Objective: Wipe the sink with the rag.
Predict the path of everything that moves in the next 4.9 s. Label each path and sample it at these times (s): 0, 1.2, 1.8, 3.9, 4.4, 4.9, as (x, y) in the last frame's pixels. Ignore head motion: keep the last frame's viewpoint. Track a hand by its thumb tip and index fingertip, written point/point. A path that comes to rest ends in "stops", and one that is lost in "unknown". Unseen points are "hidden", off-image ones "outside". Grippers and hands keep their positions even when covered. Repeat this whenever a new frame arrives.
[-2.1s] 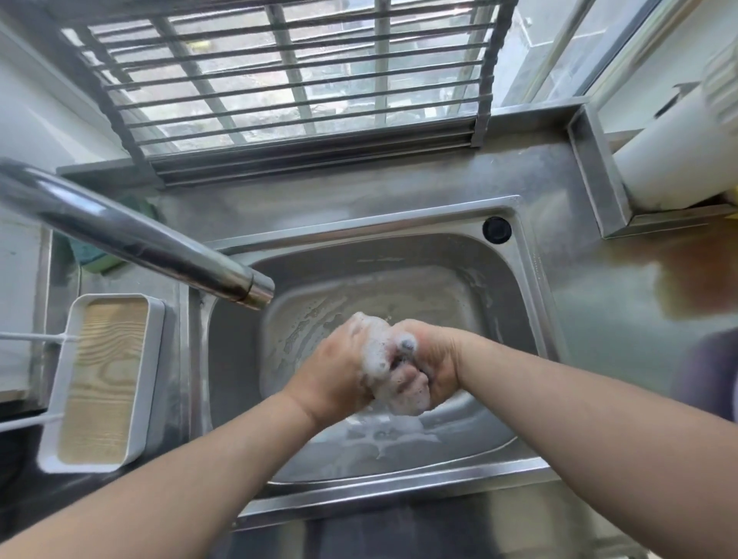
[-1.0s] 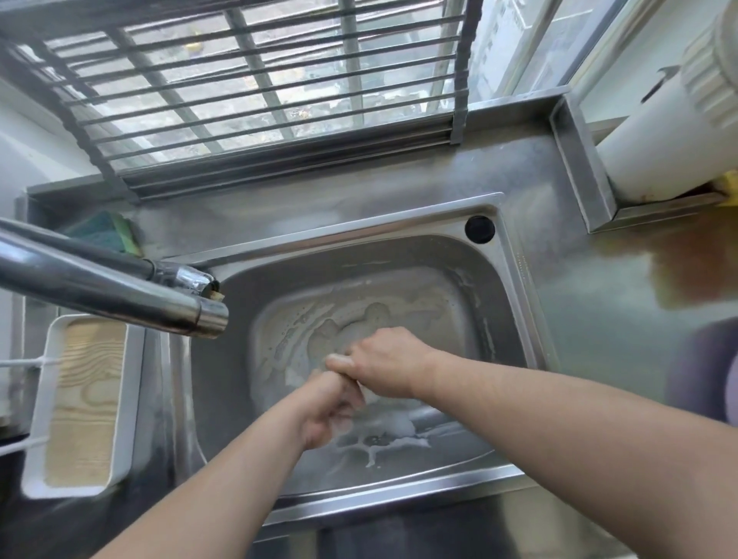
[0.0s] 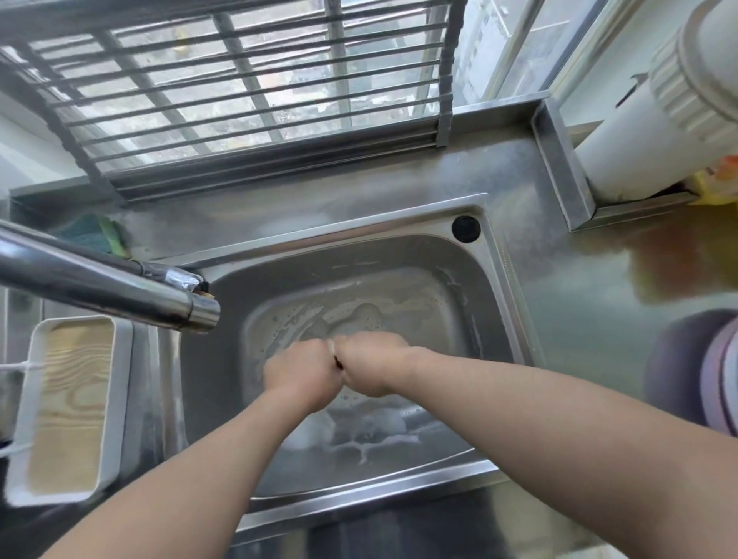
red and gray rag: (338, 362) (362, 338) (329, 330) (395, 371) (362, 363) (327, 354)
left hand: (325, 364)/(327, 367) (349, 350)/(348, 343) (297, 399)/(313, 283) (215, 318)/(230, 312) unknown
right hand: (347, 361)/(345, 357) (391, 323)/(370, 342) (396, 305)/(389, 309) (396, 348)/(418, 357) unknown

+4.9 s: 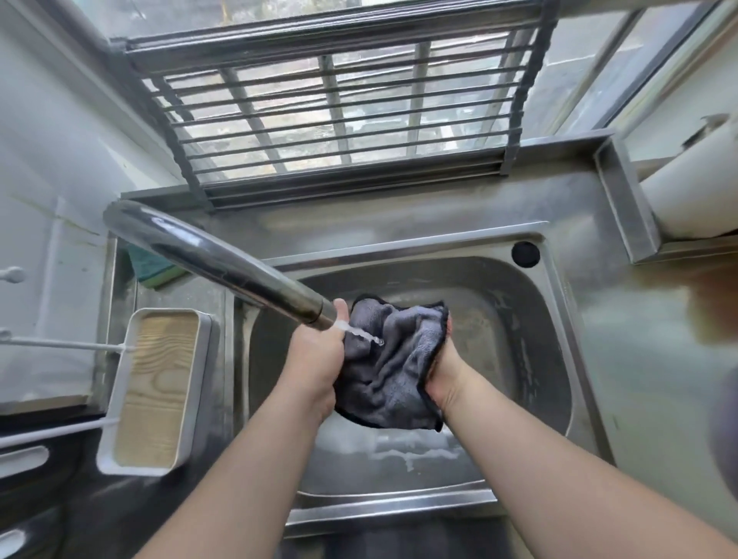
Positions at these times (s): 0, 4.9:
red and gray rag: (390, 363) (388, 378)
left hand: (338, 296)/(350, 308) (371, 339)/(397, 345)
right hand: (375, 355)/(389, 341) (381, 299)/(377, 321)

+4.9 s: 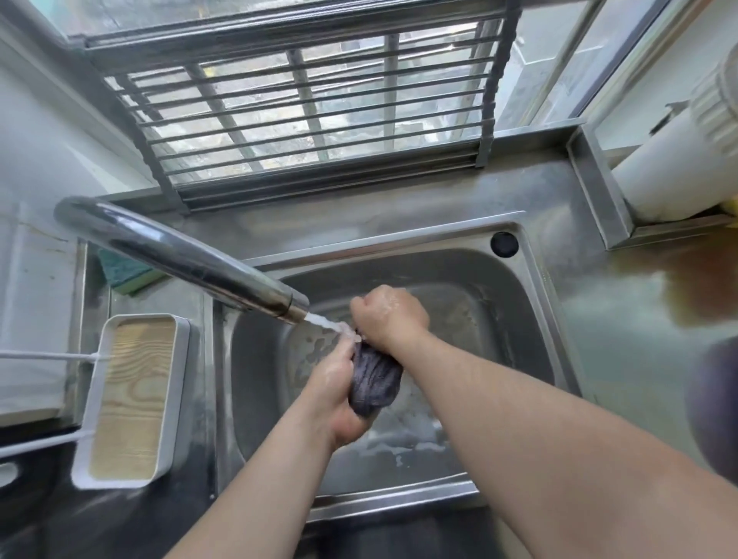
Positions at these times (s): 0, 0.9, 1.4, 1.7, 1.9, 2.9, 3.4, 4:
red and gray rag: (374, 375) (375, 361) (344, 316) (382, 374) (386, 362) (452, 342) (440, 371) (460, 368)
left hand: (355, 336)/(381, 341) (350, 329)/(380, 337) (365, 324)/(381, 318) (369, 333)/(399, 331) (358, 375)/(359, 342) (276, 279)/(255, 282) (447, 407)/(405, 370) (497, 376)/(464, 359)
right hand: (363, 295)/(362, 318) (370, 286)/(379, 299) (329, 354)/(332, 371) (360, 293)/(367, 317) (377, 311)/(387, 325) (435, 293)/(462, 305) (443, 363)/(416, 349) (417, 328)/(407, 322)

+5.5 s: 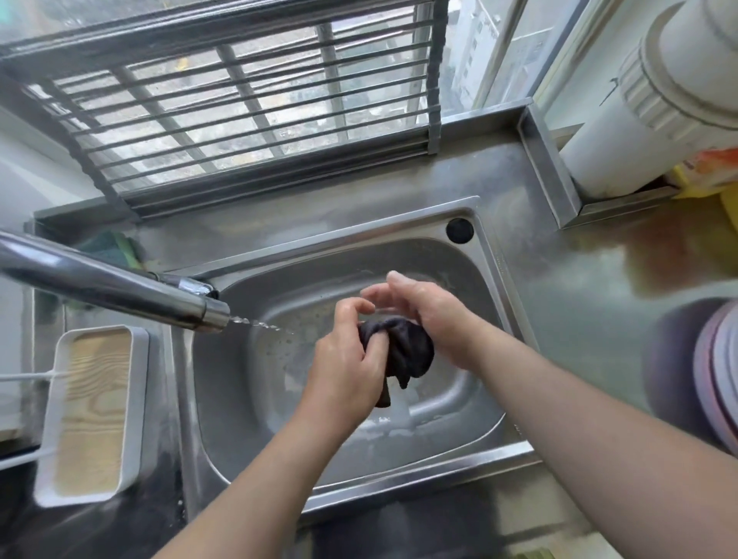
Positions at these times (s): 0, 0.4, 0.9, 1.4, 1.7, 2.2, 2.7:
red and gray rag: (398, 348) (386, 319) (401, 367) (376, 382) (364, 388) (380, 360) (347, 375)
left hand: (377, 328)/(378, 311) (377, 323)/(376, 311) (417, 393)/(414, 332) (362, 378)/(360, 375) (362, 398)/(377, 386) (382, 359)/(361, 344) (334, 362)/(338, 359)
right hand: (385, 274)/(364, 302) (407, 290)/(349, 317) (401, 396)/(409, 382) (372, 377)/(371, 360) (367, 379)/(360, 364) (359, 366)/(377, 369) (354, 357)/(352, 355)

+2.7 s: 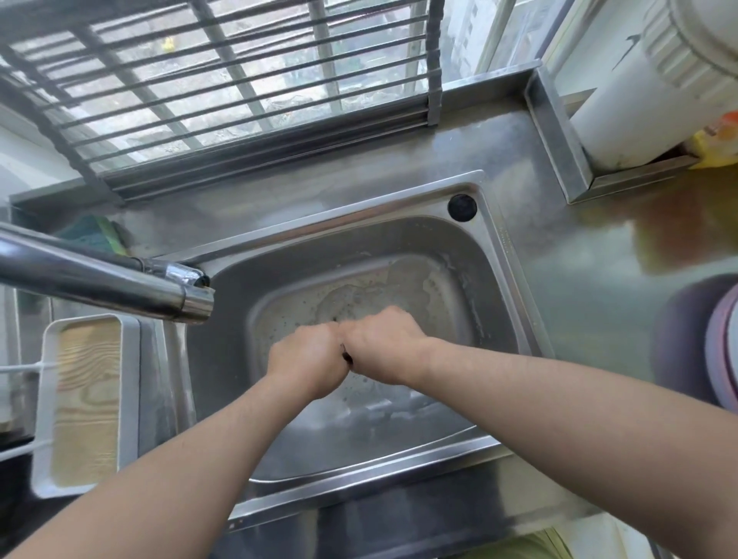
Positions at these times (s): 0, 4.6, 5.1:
red and gray rag: (347, 360) (298, 261) (386, 274)
left hand: (333, 347)/(337, 344) (237, 352)/(224, 325) (238, 354)/(226, 334)
right hand: (354, 341)/(351, 339) (320, 263)/(312, 236) (399, 281)/(373, 280)

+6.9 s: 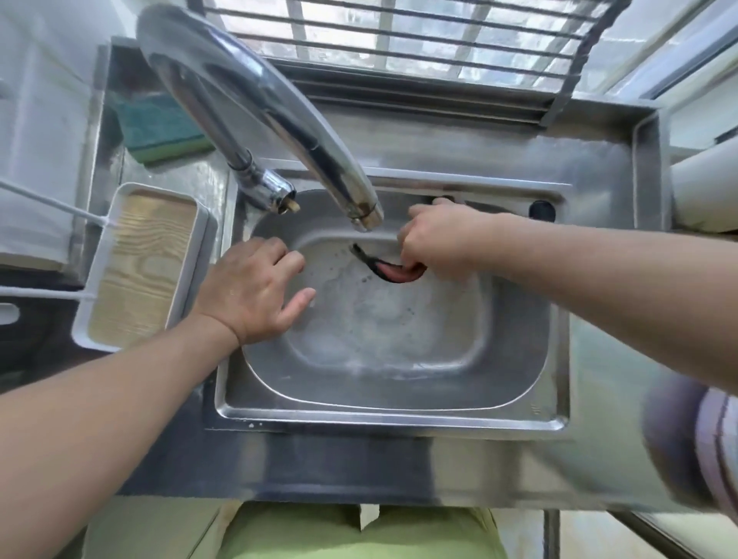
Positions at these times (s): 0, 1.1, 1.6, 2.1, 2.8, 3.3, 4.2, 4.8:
red and gray rag: (398, 267) (421, 334) (433, 301) (440, 281) (359, 323) (408, 338) (318, 289) (447, 306)
right hand: (439, 256)/(430, 261) (399, 313)/(392, 332) unknown

